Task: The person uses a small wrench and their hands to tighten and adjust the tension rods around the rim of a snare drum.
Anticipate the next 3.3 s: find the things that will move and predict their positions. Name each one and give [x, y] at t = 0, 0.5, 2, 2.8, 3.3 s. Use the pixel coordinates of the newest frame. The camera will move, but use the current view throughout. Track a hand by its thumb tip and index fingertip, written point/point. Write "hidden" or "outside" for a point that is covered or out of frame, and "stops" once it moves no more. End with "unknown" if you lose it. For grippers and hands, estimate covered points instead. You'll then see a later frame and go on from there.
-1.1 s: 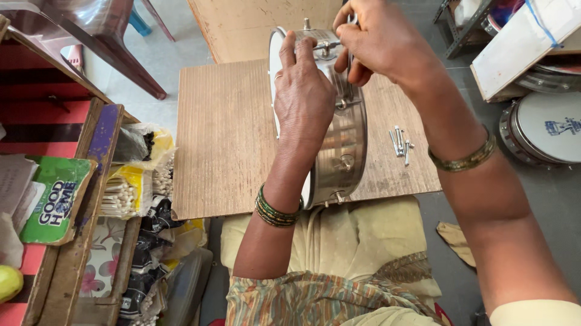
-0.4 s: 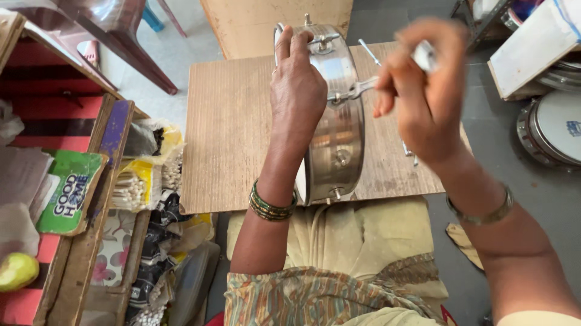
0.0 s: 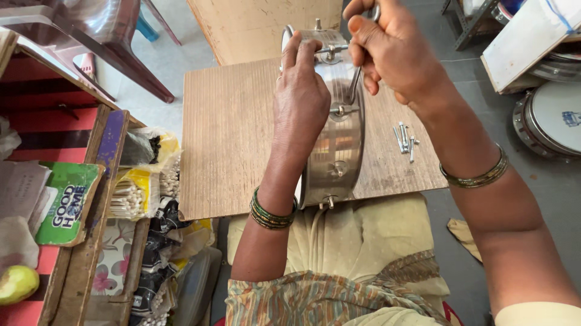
small metal wrench: [360, 62] [353, 116] [364, 61] [373, 68] hidden
left hand: [310, 70]/[316, 43] [305, 62]/[312, 38] [311, 66]/[320, 38] [295, 68]/[299, 39] [285, 75]/[288, 41]
right hand: [351, 23]/[348, 22] [355, 132]/[355, 131] [359, 28]/[352, 27] [387, 42]/[386, 36] [326, 105]/[326, 97]

